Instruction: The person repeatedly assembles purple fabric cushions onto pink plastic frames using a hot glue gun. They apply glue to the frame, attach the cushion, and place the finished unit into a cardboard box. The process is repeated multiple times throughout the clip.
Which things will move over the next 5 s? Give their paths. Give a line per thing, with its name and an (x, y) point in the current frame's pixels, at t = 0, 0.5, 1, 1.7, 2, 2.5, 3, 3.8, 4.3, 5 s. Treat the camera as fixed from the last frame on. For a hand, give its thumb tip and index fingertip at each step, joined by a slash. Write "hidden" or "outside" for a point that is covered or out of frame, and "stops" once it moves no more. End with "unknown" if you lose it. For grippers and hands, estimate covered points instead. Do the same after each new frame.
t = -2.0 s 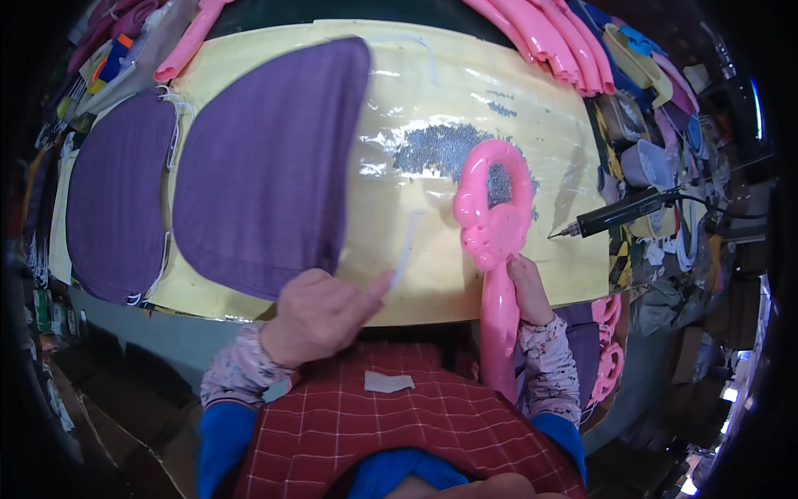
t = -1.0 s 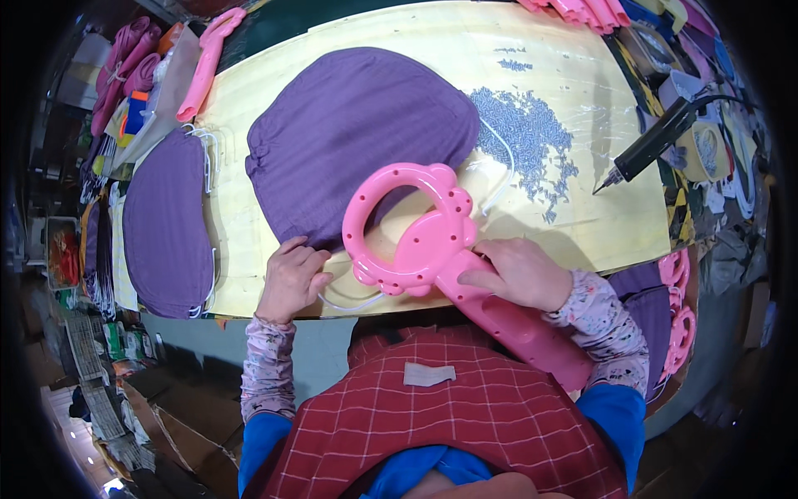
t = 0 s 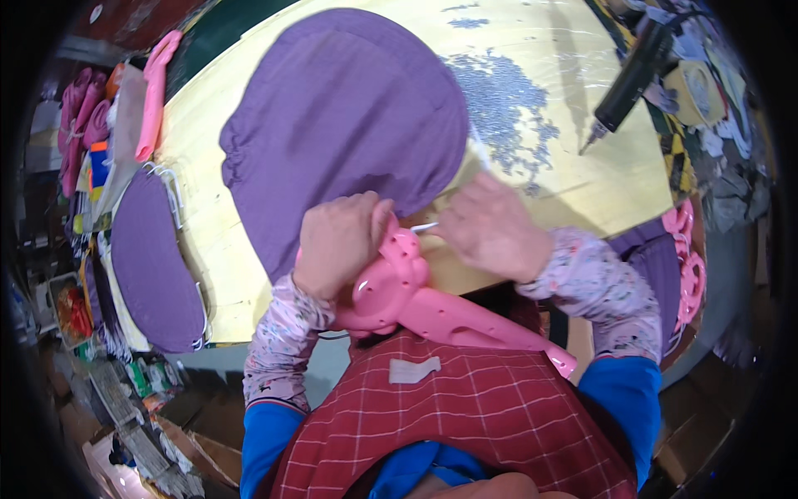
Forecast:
purple fabric canopy with white wire: (343, 125) (331, 143) stops
pink plastic frame with ring: (414, 306) (451, 260) (451, 260) (451, 260) (451, 260) (459, 251) (465, 251) (475, 243) (478, 242) (450, 255)
black electric screwdriver: (631, 81) (631, 81) (631, 81) (631, 81) (631, 81) (637, 81) (557, 150) (438, 197) (306, 336) (648, 101)
left hand: (385, 205)/(373, 216) (487, 172)/(489, 165) (541, 164)/(538, 158) (373, 297)/(365, 291) (396, 293)/(391, 284) (494, 281)/(516, 256) (495, 285)/(515, 266) (511, 274)/(513, 261) (516, 258)/(522, 246) (382, 265)/(327, 226)
right hand: (446, 234)/(457, 231) (558, 172)/(561, 167) (552, 177)/(558, 174) (486, 189)/(484, 180) (531, 166)/(519, 149) (629, 71)/(632, 65) (649, 226)/(599, 92) (541, 198)/(482, 94) (441, 352)/(374, 234) (654, 75)/(634, 56)

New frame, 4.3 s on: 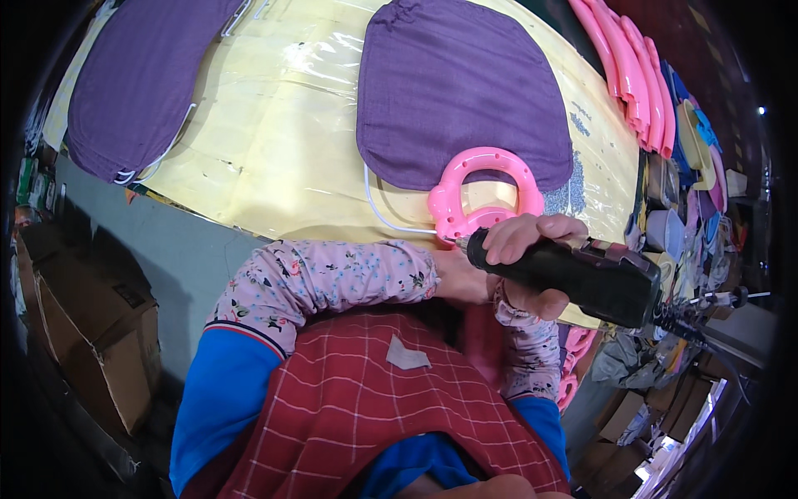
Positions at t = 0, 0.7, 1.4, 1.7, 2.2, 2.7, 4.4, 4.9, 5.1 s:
purple fabric canopy with white wire: (459, 94) (459, 94) (546, 51) (599, 67) (512, 393) (559, 378) stops
pink plastic frame with ring: (484, 262) (501, 260) (512, 267) (559, 328) (570, 386) (563, 398) stops
black electric screwdriver: (567, 268) (648, 259) stops
purple fabric canopy with white wire: (140, 81) (140, 81) (140, 81) (140, 81) (140, 81) (140, 81) (227, 55) (336, 88) (361, 85)
pink plastic frame with ring: hidden hidden hidden hidden hidden hidden (584, 184) (534, 239) (518, 249)
left hand: (499, 291)/(509, 285) (428, 229)/(425, 163) (375, 108)/(388, 55) (393, 114)/(411, 52) (539, 342)/(580, 349) (401, 209)/(426, 188) (339, 215)/(360, 199) (423, 276)/(457, 254) (422, 281)/(456, 258)
right hand: (552, 326)/(545, 218) (661, 249)/(653, 231) (584, 208)/(568, 216) (540, 296)/(527, 292) (481, 379)/(480, 371) (554, 326)/(553, 316) (611, 173)/(560, 165) (541, 237)/(529, 225) (525, 255)/(513, 239)

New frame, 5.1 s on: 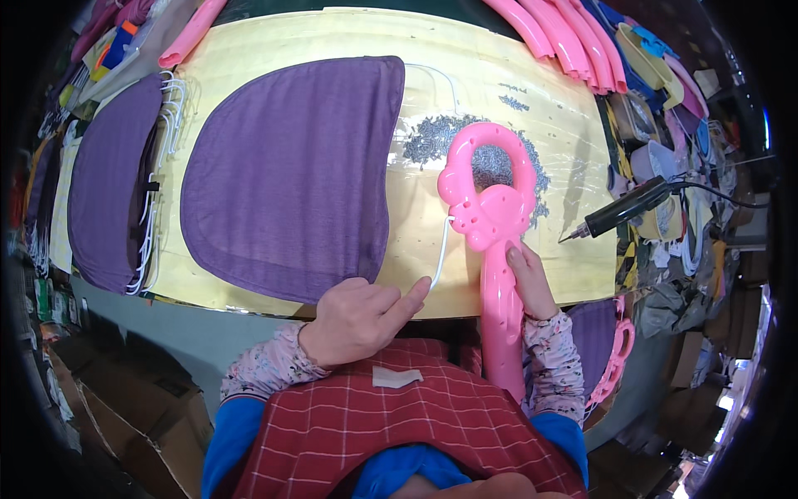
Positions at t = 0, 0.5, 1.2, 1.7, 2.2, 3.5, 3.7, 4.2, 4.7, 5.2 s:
black electric screwdriver: (626, 207) (626, 207) (626, 207) (626, 207) (626, 207) (626, 207) (626, 207) (622, 203) (628, 220) (596, 233)
purple fabric canopy with white wire: (294, 177) (303, 173) (358, 139) (400, 143) (416, 132) (379, 144) stops
pink plastic frame with ring: (501, 243) (490, 258) (419, 292) (418, 316) (409, 314) (449, 285) stops
left hand: (410, 308)/(429, 280) (379, 310)/(393, 284) (290, 252)/(284, 253) (428, 240)/(416, 228) (419, 220)/(402, 224) (348, 292)/(354, 285) (372, 307)/(372, 300) (382, 305)/(385, 290) (472, 316)/(489, 303) (464, 319)/(490, 308)
right hand: (506, 248)/(494, 236) (483, 271)/(483, 246) (451, 297)/(456, 268) (466, 275)/(482, 264) (450, 267)/(458, 265) (490, 243)/(485, 231) (533, 231)/(528, 217) (594, 226)/(600, 216) (623, 210)/(622, 193) (603, 279)/(583, 189)

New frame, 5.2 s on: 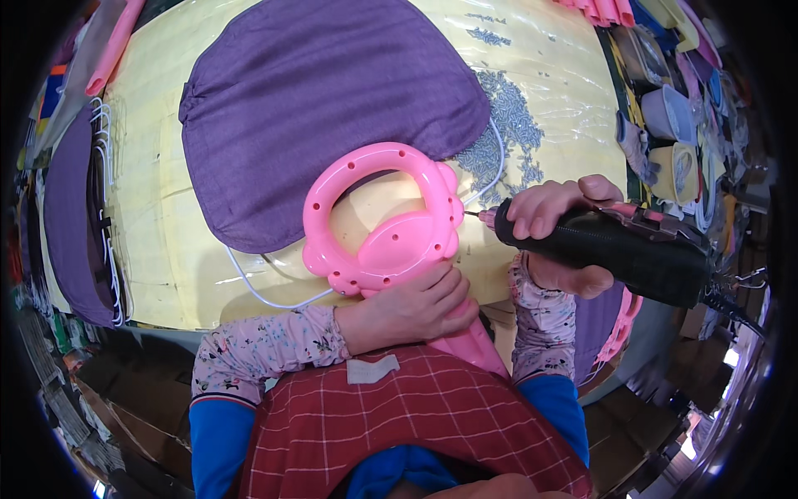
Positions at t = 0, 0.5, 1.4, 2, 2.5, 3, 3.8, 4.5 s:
black electric screwdriver: (605, 247) (575, 194) (310, 393) (644, 176) (644, 182) stops
purple fabric canopy with white wire: (324, 110) (324, 110) (324, 110) (334, 78) outside (725, 216) (579, 364) (579, 364)
pink plastic frame with ring: (424, 272) (435, 263) (445, 249) (436, 261) (427, 257) (551, 295) (620, 345) (620, 345)
left hand: (441, 313)/(472, 300) (448, 306)/(471, 296) (479, 290)/(494, 281) (235, 179)/(229, 155) (203, 206)/(192, 150) (453, 397)/(512, 390) (258, 272)/(266, 249) (258, 286)/(269, 266)
right hand: (607, 308)/(590, 168) (574, 238)/(522, 124) (374, 378)/(341, 246) (646, 154)/(637, 138) (546, 133)/(543, 110) (469, 353)/(463, 337) (544, 326)/(544, 321) outside

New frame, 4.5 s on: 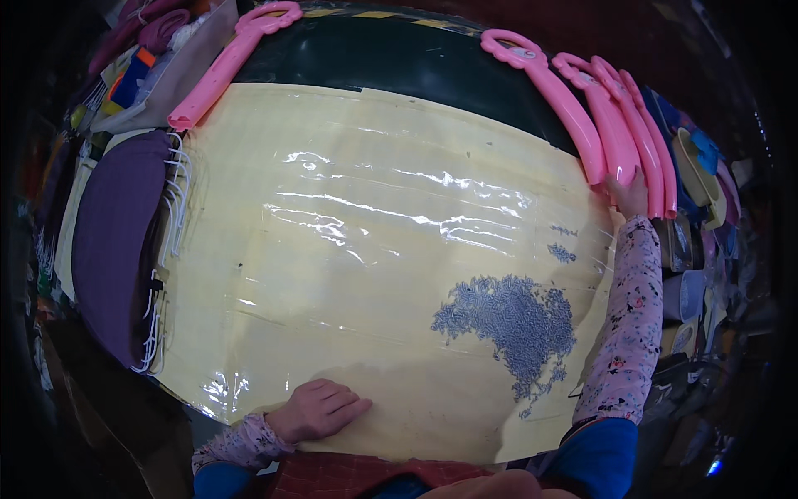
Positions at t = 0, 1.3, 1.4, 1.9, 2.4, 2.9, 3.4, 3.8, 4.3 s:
purple fabric canopy with white wire: (117, 243) (138, 298) (249, 349) (309, 359) (321, 346) (324, 346) (321, 312) (360, 258) (383, 287)
pink plastic frame with ring: (608, 122) (552, 387) (548, 387) (548, 401) (513, 416) (506, 424) (488, 424) (409, 427) (393, 459)
left hand: (349, 410)/(369, 401) (195, 402)/(186, 394) (346, 468)/(371, 474) (410, 471)/(420, 459) (416, 467)/(430, 454) (406, 470)/(420, 463) (378, 461)/(389, 444) (317, 402)/(318, 394) (418, 409)/(405, 400)
right hand: (609, 175)/(637, 168) (581, 399)/(534, 361) (582, 387)/(538, 360) (550, 395)/(545, 385) (510, 418)/(502, 405) (512, 421)/(503, 409) (484, 424)/(483, 401) (452, 420)/(463, 401) (458, 429)/(479, 420)

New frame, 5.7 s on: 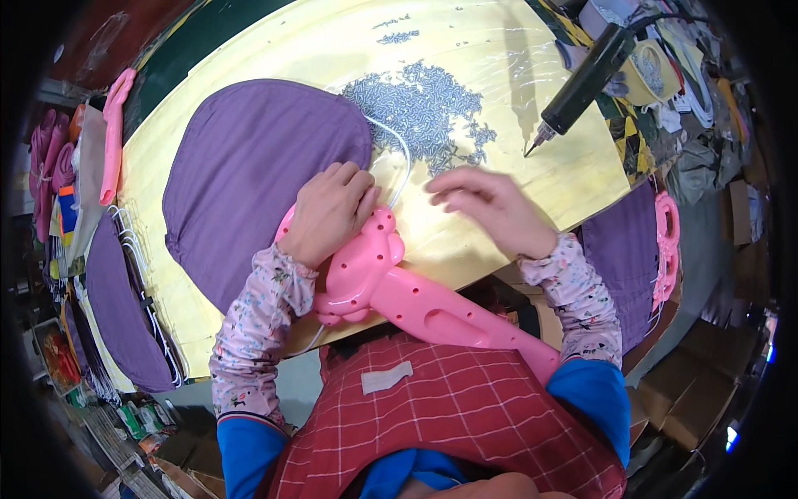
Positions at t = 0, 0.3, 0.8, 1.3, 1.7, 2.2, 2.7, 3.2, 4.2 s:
pink plastic frame with ring: (389, 293) (399, 278) (399, 278) (399, 278) (399, 278) (399, 278) (399, 278) (399, 278) (408, 268)
left hand: (373, 193)/(367, 190) (421, 187)/(426, 178) (461, 175)/(460, 171) (427, 168)/(435, 158) (370, 212)/(380, 204) (314, 274)/(326, 254) (309, 297)/(313, 286) (343, 316)/(342, 303) (426, 308)/(446, 277)
right hand: (455, 196)/(441, 191) (495, 176)/(491, 168) (480, 180)/(485, 174) (478, 180)/(471, 173) (441, 191)/(436, 185) (432, 199)/(426, 193) (441, 201)/(431, 191) (478, 201)/(469, 195) (580, 57)/(586, 51)

